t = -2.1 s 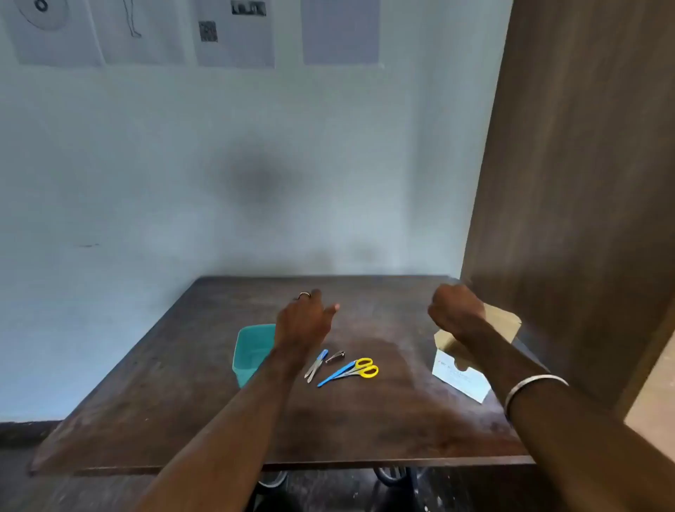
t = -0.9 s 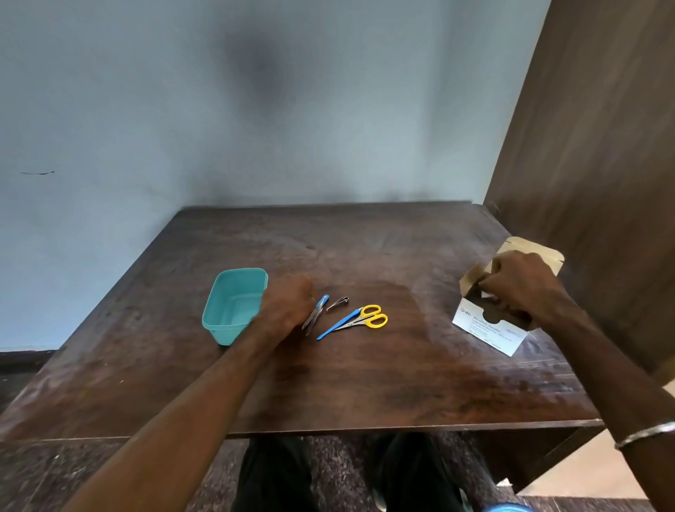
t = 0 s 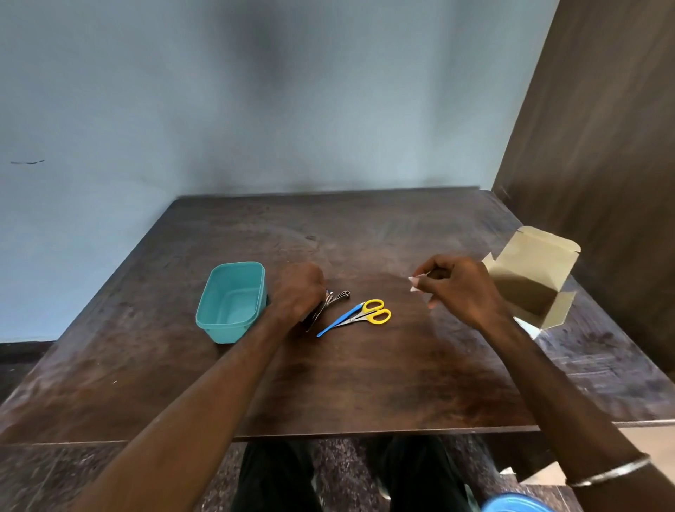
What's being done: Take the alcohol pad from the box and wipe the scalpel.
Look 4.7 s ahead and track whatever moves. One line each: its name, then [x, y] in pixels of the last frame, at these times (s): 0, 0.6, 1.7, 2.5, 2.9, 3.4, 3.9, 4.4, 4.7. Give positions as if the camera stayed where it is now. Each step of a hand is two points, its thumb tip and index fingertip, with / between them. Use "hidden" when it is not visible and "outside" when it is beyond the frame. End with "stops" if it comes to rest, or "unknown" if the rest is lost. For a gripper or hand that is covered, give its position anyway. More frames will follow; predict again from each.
white alcohol pad: [415, 284] [375, 273] [348, 258] [345, 259] [350, 259] [361, 252] [360, 244] [358, 249] [351, 253]
scalpel-like metal file with short blue handle: [327, 278] [333, 259] [351, 255] [347, 258] [342, 261] [344, 254] stops
left hand: [320, 296]/[320, 295] [329, 263]/[335, 254] [337, 263]/[341, 229] [335, 265]/[340, 229] [335, 264]/[339, 229] [336, 257]/[338, 246] [335, 254]/[342, 251] stops
right hand: [413, 277]/[415, 279] [376, 271]/[376, 268] [347, 257]/[351, 251] [344, 261]/[350, 258] [347, 261]/[350, 258] [360, 250]/[354, 247] [356, 247]/[355, 245] [353, 251]/[352, 249] [347, 255]/[356, 250]

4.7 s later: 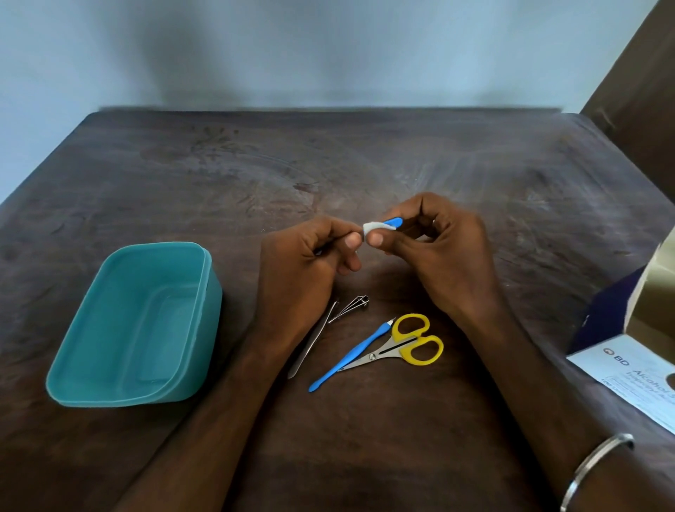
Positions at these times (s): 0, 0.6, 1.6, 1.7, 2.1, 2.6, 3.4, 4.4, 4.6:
white alcohol pad: [376, 229] [375, 228] [379, 224] [394, 219] [399, 228] [379, 239] [388, 244] [376, 230] [402, 204]
scalpel-like metal file with short blue handle: [370, 230] [367, 231] [358, 237] [363, 231] [362, 234] [364, 242] [363, 233] [333, 220] [342, 221]
left hand: [349, 236]/[361, 234] [348, 234]/[362, 239] [344, 237]/[355, 243] [350, 230]/[362, 236] [341, 231]/[356, 223] [344, 233]/[353, 232] [344, 226]/[347, 202] [332, 219]/[335, 190] [340, 223]/[350, 199]
right hand: [368, 233]/[386, 224] [368, 232]/[381, 215] [377, 226]/[372, 215] [390, 220]/[381, 209] [396, 228]/[385, 230] [377, 241]/[375, 238] [383, 246]/[372, 228] [377, 231]/[374, 222] [403, 206]/[398, 204]

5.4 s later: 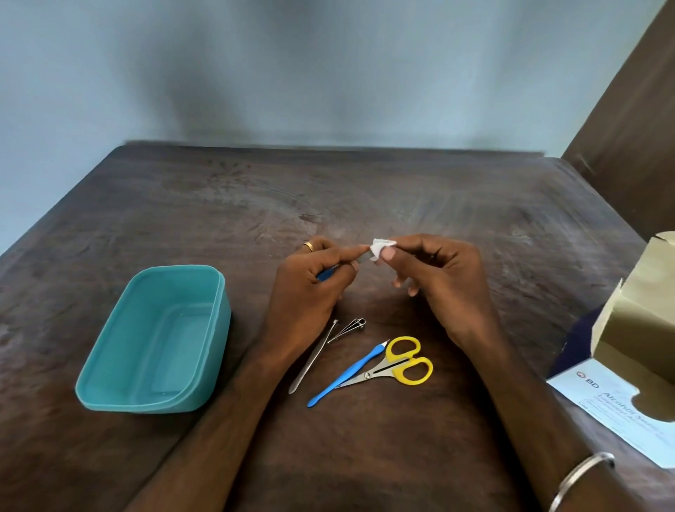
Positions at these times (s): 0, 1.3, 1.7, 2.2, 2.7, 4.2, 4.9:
white alcohol pad: [381, 247] [388, 250] [393, 250] [376, 260] [372, 264] [387, 255] [392, 245]
scalpel-like metal file with short blue handle: [344, 266] [363, 265] [369, 265] [358, 252] [366, 262] [366, 272] [360, 263]
left hand: [351, 263]/[364, 241] [359, 266]/[359, 248] [363, 270]/[370, 253] [351, 263]/[358, 247] [358, 271]/[370, 257] [356, 278]/[370, 266] [355, 265]/[365, 253]
right hand: [388, 252]/[382, 242] [393, 248]/[385, 247] [392, 242]/[390, 248] [376, 261]/[374, 254] [371, 262]/[370, 255] [387, 254]/[388, 246] [393, 246]/[394, 237]

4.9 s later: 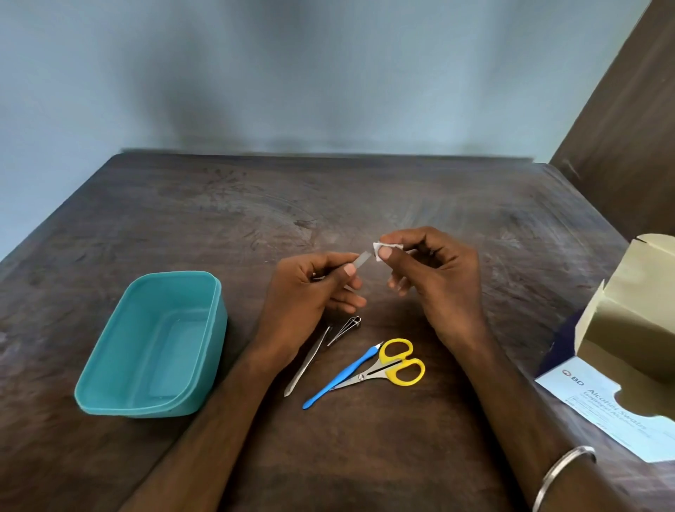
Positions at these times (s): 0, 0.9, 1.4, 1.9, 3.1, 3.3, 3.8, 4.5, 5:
white alcohol pad: [384, 249] [373, 259] [381, 255] [379, 257] [370, 266] [370, 264] [366, 262] [365, 255] [355, 262]
scalpel-like metal file with short blue handle: [353, 267] [357, 274] [359, 274] [357, 275] [368, 264] [366, 262] [364, 262] [346, 256] [344, 256]
left hand: [348, 269]/[358, 258] [349, 272]/[364, 268] [350, 275]/[366, 269] [347, 275]/[362, 270] [358, 283]/[355, 239] [353, 280]/[357, 248] [350, 276]/[365, 254] [347, 267]/[335, 238] [341, 256]/[339, 249]
right hand: [385, 250]/[385, 242] [373, 259]/[375, 253] [382, 254]/[384, 247] [380, 257]/[383, 252] [371, 264]/[366, 257] [370, 263]/[367, 257] [366, 259]/[374, 254] [368, 255]/[368, 245] [363, 258]/[353, 254]

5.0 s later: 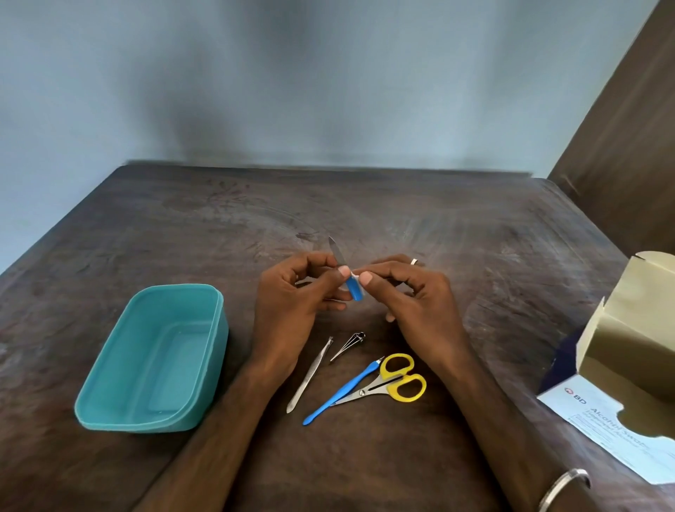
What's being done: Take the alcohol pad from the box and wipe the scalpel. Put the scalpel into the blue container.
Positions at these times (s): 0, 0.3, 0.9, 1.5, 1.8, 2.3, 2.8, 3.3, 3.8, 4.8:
white alcohol pad: [356, 277] [356, 282] [355, 291] [355, 292] [361, 292] [368, 281] [377, 283] stops
scalpel-like metal file with short blue handle: [346, 270] [348, 271] [349, 279] [339, 271] [325, 266] [317, 268] [275, 264] hidden hidden hidden
slim blue plastic cuticle tool: [344, 391] [344, 391] [344, 391] [344, 391] [344, 391] [344, 391] [344, 391] [344, 391] [344, 391] [360, 379]
left hand: [343, 270]/[341, 263] [346, 273]/[343, 265] [345, 270]/[345, 264] [335, 263]/[336, 259] [317, 252]/[319, 254] [314, 267]/[313, 253] [272, 244]/[272, 233] [186, 341]/[195, 340] [220, 327]/[229, 328] [355, 385]/[349, 375]
right hand: [365, 273]/[355, 269] [360, 280]/[358, 274] [354, 287]/[346, 292] [354, 288]/[349, 296] [361, 288]/[358, 293] [371, 283]/[372, 278] [379, 288]/[385, 282] [383, 292]/[377, 286] [385, 289]/[378, 285] [377, 284]/[376, 281]

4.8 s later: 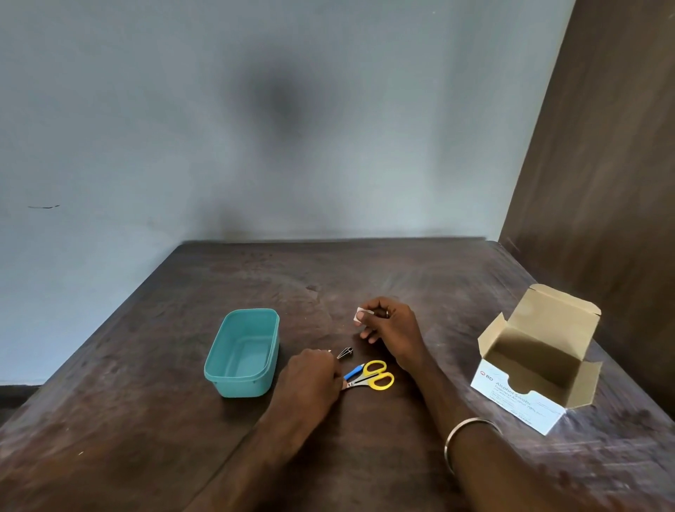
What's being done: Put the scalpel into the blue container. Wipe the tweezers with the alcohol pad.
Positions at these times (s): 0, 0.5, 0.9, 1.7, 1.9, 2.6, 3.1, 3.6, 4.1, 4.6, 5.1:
white alcohol pad: [362, 315] [360, 312] [360, 310] [360, 299] [360, 299] [363, 296] [363, 297] [362, 301] [363, 295] [353, 296] [363, 291]
slim blue plastic cuticle tool: [349, 375] [346, 367] [347, 315] [342, 308] [342, 307] [350, 314] [350, 314] [343, 312] [343, 307] [343, 309] [347, 312]
left hand: [345, 376]/[342, 374] [346, 367]/[345, 365] [340, 315]/[352, 309] [342, 305]/[349, 303] [342, 305]/[348, 302] [352, 317]/[356, 304] [352, 318]/[355, 308] [344, 315]/[346, 305] [344, 311]/[345, 299] [345, 310]/[348, 297] [356, 314]/[354, 301]
right hand: [360, 314]/[360, 312] [358, 310]/[360, 312] [358, 308]/[358, 306] [364, 296]/[358, 296] [371, 306]/[359, 296] [365, 296]/[361, 299] [365, 297]/[361, 298] [363, 301]/[359, 299] [365, 296]/[362, 293] [357, 301]/[352, 298] [366, 288]/[358, 293]

